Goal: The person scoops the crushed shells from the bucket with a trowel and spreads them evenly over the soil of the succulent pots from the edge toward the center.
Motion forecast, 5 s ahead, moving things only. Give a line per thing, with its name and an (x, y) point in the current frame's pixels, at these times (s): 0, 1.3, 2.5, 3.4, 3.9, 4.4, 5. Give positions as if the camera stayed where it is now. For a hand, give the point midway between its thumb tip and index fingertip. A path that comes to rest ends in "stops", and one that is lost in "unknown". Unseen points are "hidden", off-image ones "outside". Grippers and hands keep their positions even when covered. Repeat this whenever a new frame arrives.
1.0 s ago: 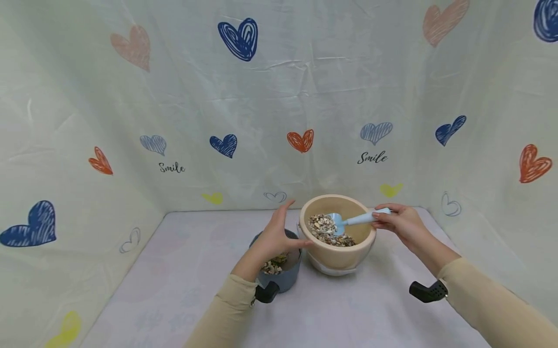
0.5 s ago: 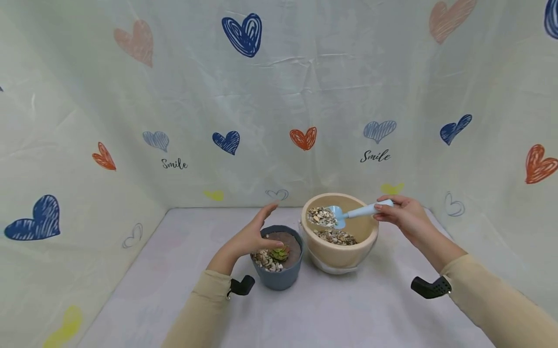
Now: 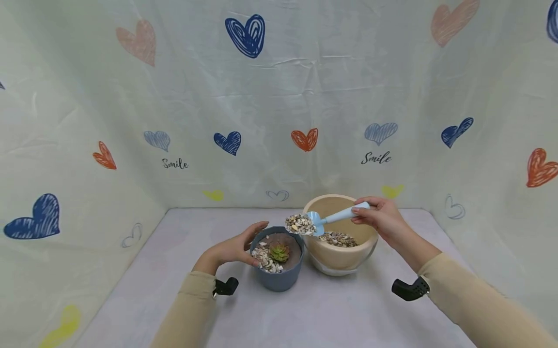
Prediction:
light blue trowel: (327, 220) (302, 229) (294, 231) stops
left hand: (262, 243) (262, 251) (267, 255) stops
right hand: (352, 208) (324, 215) (311, 211) stops

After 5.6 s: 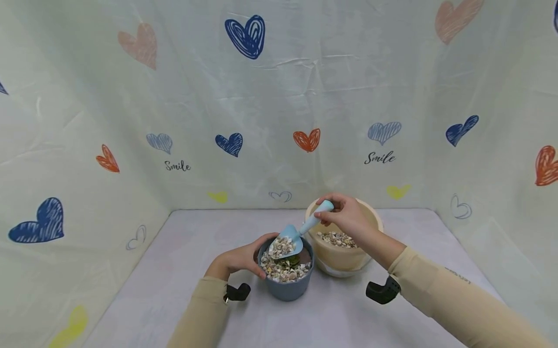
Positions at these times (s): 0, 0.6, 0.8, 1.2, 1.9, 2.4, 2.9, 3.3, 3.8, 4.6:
light blue trowel: (302, 231) (299, 230) (299, 230) (296, 230) (294, 232) (304, 226) (332, 217) (353, 211) (351, 217) (348, 215)
left hand: (272, 257) (272, 256) (272, 257) (272, 257) (274, 260) (274, 259) (284, 239) (313, 233) (334, 232) (332, 234)
right hand: (313, 210) (311, 209) (310, 208) (307, 206) (302, 209) (316, 204) (351, 195) (375, 193) (370, 202) (359, 207)

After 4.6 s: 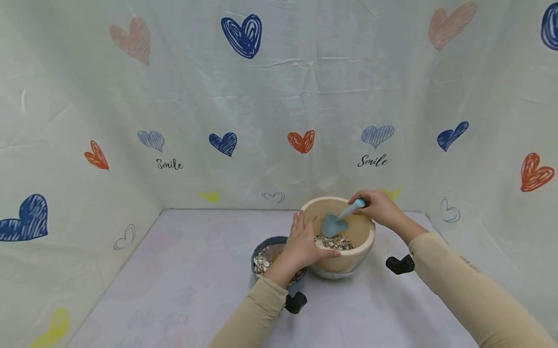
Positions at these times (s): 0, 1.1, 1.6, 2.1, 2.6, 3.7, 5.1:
light blue trowel: (341, 217) (350, 238) (344, 240) (338, 242) (337, 237) (342, 232) (343, 228)
right hand: (352, 209) (356, 227) (349, 230) (344, 230) (347, 225) (367, 223) (374, 222)

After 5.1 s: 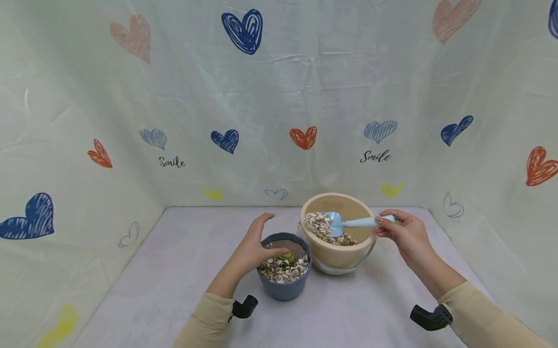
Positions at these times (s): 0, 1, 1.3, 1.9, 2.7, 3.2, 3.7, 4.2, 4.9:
light blue trowel: (345, 224) (310, 237) (305, 238) (302, 236) (300, 233) stops
left hand: (279, 233) (269, 256) (270, 256) (270, 257) (271, 260) (271, 261) (273, 262) (273, 264) (269, 269)
right hand: (376, 219) (335, 224) (328, 225) (321, 220) (314, 216) (312, 214) (311, 212) (311, 211) (307, 211)

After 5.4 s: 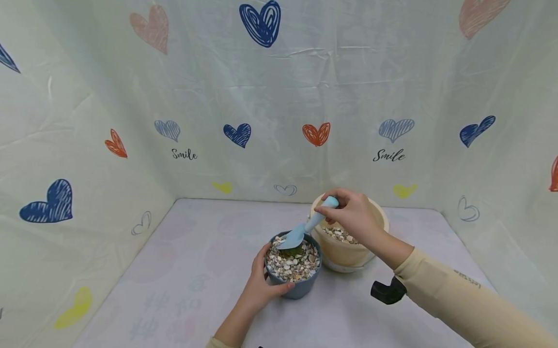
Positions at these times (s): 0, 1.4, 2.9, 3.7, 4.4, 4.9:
light blue trowel: (306, 228) (351, 210) (360, 237) (348, 233) (352, 227) (354, 224)
right hand: (317, 206) (374, 191) (365, 224) (362, 219) (376, 215) (382, 216)

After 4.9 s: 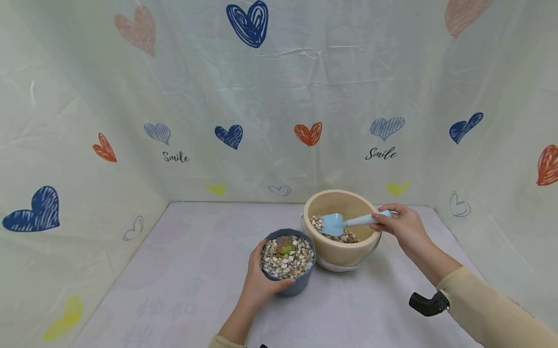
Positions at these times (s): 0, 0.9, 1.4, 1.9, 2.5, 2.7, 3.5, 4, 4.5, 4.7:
light blue trowel: (348, 223) (352, 222) (339, 227) (327, 232) (312, 235) (308, 235) (297, 233) (295, 230) stops
right hand: (375, 214) (385, 214) (371, 217) (355, 219) (337, 219) (331, 218) (311, 214) (306, 209) stops

